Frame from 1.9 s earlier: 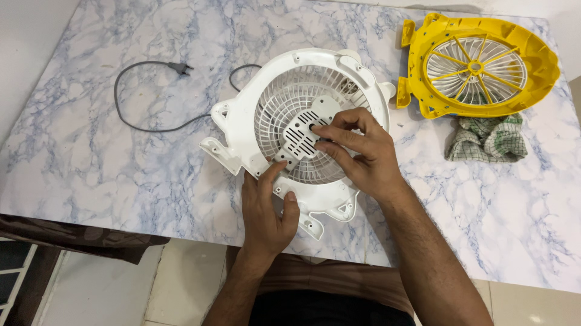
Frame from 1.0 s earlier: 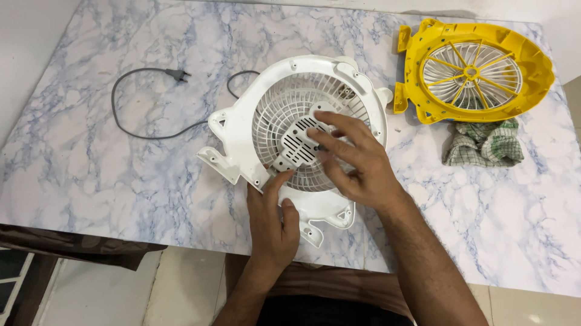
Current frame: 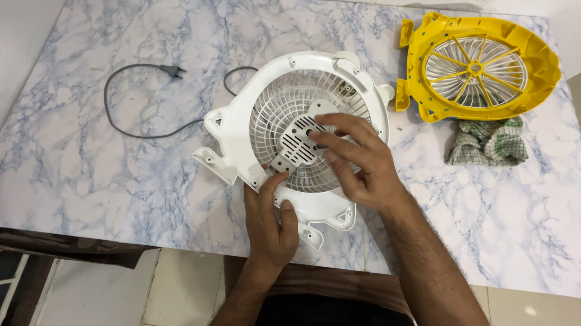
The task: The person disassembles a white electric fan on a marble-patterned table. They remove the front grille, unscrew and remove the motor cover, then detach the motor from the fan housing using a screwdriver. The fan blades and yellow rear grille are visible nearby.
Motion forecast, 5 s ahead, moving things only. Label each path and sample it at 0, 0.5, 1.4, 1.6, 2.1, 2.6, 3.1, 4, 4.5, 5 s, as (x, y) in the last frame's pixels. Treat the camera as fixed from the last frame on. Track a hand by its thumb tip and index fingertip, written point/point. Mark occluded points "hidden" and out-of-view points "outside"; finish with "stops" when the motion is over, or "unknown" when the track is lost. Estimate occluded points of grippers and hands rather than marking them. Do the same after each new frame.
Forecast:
left hand: (288, 200)/(284, 172) (289, 199)/(284, 172) (288, 199)/(249, 165) stops
right hand: (328, 153)/(315, 138) (316, 161)/(313, 138) (317, 156)/(313, 132) (334, 147)/(320, 123) (330, 147)/(320, 127) (343, 150)/(323, 132) (336, 146)/(324, 130) (335, 147)/(323, 129) (334, 152)/(323, 128) (317, 155)/(311, 128)

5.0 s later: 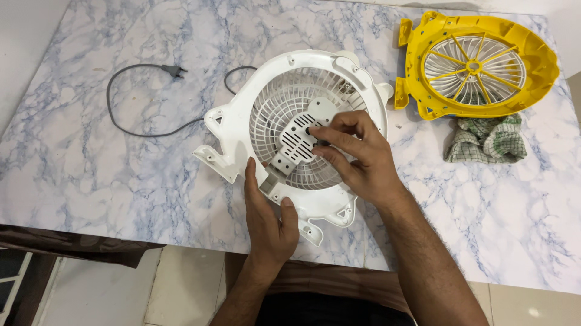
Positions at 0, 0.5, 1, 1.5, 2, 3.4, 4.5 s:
right hand: (315, 153)/(309, 127) (321, 149)/(313, 126) (329, 145)/(319, 120) (330, 147)/(319, 126) (323, 153)/(314, 135) (322, 156)/(317, 131) (334, 154)/(322, 122)

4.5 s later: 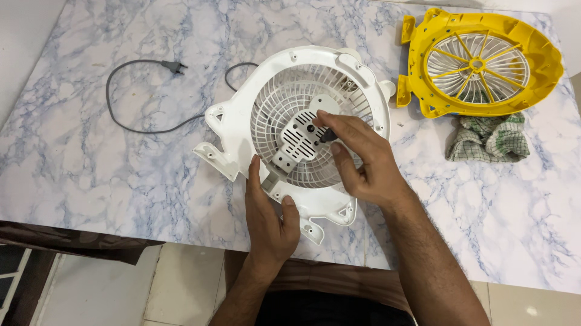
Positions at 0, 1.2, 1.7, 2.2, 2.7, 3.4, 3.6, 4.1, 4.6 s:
white fan housing: (301, 131) (318, 124) (316, 124) (315, 125) (315, 126) (312, 128) stops
black screwdriver: (328, 136) (325, 145) (309, 151) (307, 152) (299, 155) (303, 159) stops
left hand: (288, 196)/(254, 162) (304, 199)/(268, 162) (304, 197)/(263, 159) (309, 199)/(261, 158) stops
right hand: (336, 151)/(324, 118) (325, 151)/(329, 133) (309, 161)/(307, 143) (309, 162)/(304, 143) (316, 164)/(290, 144) (311, 170)/(296, 151) (306, 176)/(297, 148) (304, 173)/(304, 149) (306, 170)/(302, 147)

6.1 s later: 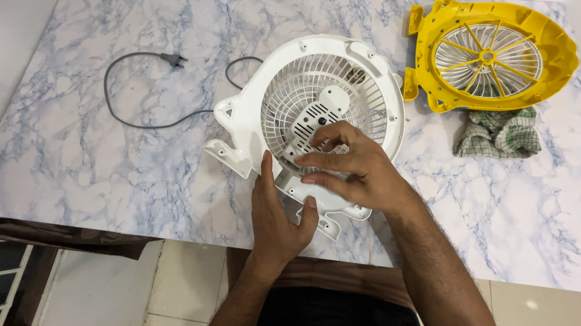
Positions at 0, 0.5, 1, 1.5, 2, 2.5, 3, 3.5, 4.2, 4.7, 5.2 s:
right hand: (311, 184)/(299, 161) (312, 173)/(299, 153) (325, 169)/(305, 146) (310, 177)/(302, 154) (322, 164)/(304, 147) (327, 168)/(308, 151) (314, 172)/(299, 151) (321, 166)/(302, 144) (317, 170)/(303, 147) (322, 171)/(303, 149) (325, 171)/(307, 152)

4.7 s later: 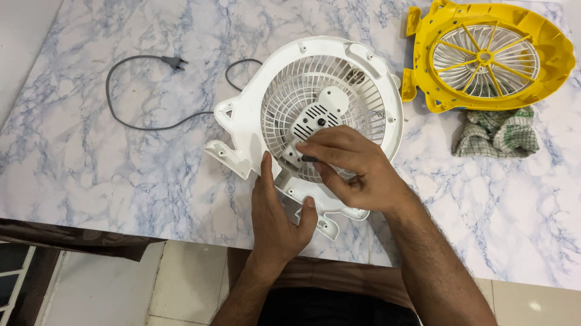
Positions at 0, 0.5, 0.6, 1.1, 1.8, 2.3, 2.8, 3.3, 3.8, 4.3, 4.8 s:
white fan housing: (313, 127) (314, 126) (315, 127) (315, 126) (313, 127) (314, 127) (309, 131) (305, 144) (304, 149) stops
black screwdriver: (309, 158) (308, 158) (309, 165) (308, 161) (309, 164) (311, 155) (397, 113) (384, 113) (355, 122) (352, 125) (370, 122)
white slotted motor cover: (316, 123) (316, 123) (316, 123) (316, 123) (316, 123) (316, 123) (316, 123) (316, 123) (316, 123) (309, 149) (312, 140)
left hand: (311, 199)/(266, 158) (310, 199)/(266, 157) (310, 198)/(266, 158) (310, 198)/(266, 158) (310, 198)/(266, 157) (310, 198)/(265, 159) (292, 196)/(251, 154) (250, 199)/(237, 136) (257, 174)/(223, 129) (311, 180)/(294, 118) (317, 168)/(297, 115)
right hand: (322, 172)/(303, 150) (325, 172)/(307, 153) (310, 179)/(300, 154) (320, 171)/(302, 152) (313, 173)/(299, 153) (324, 167)/(307, 142) (405, 99)/(416, 75) (397, 101)/(402, 81) (361, 121)/(373, 106) (359, 122)/(370, 107) (384, 119)/(391, 106)

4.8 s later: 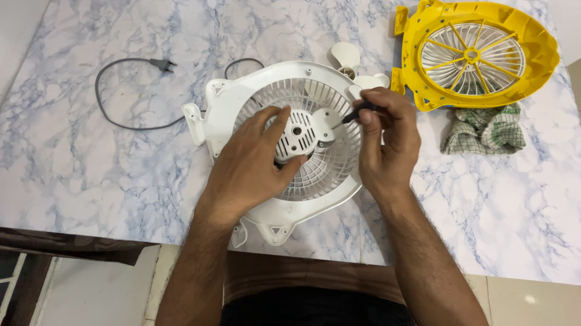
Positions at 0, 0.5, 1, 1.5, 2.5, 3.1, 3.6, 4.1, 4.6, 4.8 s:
white fan housing: (289, 143) (289, 143) (289, 143) (289, 143) (290, 139) (255, 133) (250, 128) (258, 133) stops
black screwdriver: (352, 115) hidden hidden hidden (435, 112) (382, 134) (378, 134) (365, 141) (350, 149) (350, 149)
white slotted motor cover: (295, 133) (290, 118) (295, 125) (300, 132) (411, 89) (358, 126) (354, 119) (353, 106) (361, 114) (361, 114)
left hand: (303, 162)/(283, 111) (307, 152)/(265, 85) (311, 162)/(262, 80) (312, 171)/(290, 102) (299, 164)/(285, 110) (273, 149)/(252, 111) (273, 145)/(244, 126) (260, 131)/(247, 108) (220, 132)/(194, 100) (221, 130)/(199, 95)
right hand: (365, 111)/(371, 98) (377, 127)/(371, 120) (325, 153)/(329, 127) (321, 163)/(320, 134) (401, 116)/(428, 99) (357, 155)/(370, 131) (353, 146)/(372, 120) (345, 125)/(355, 107) (325, 143)/(330, 124) (321, 157)/(333, 143)

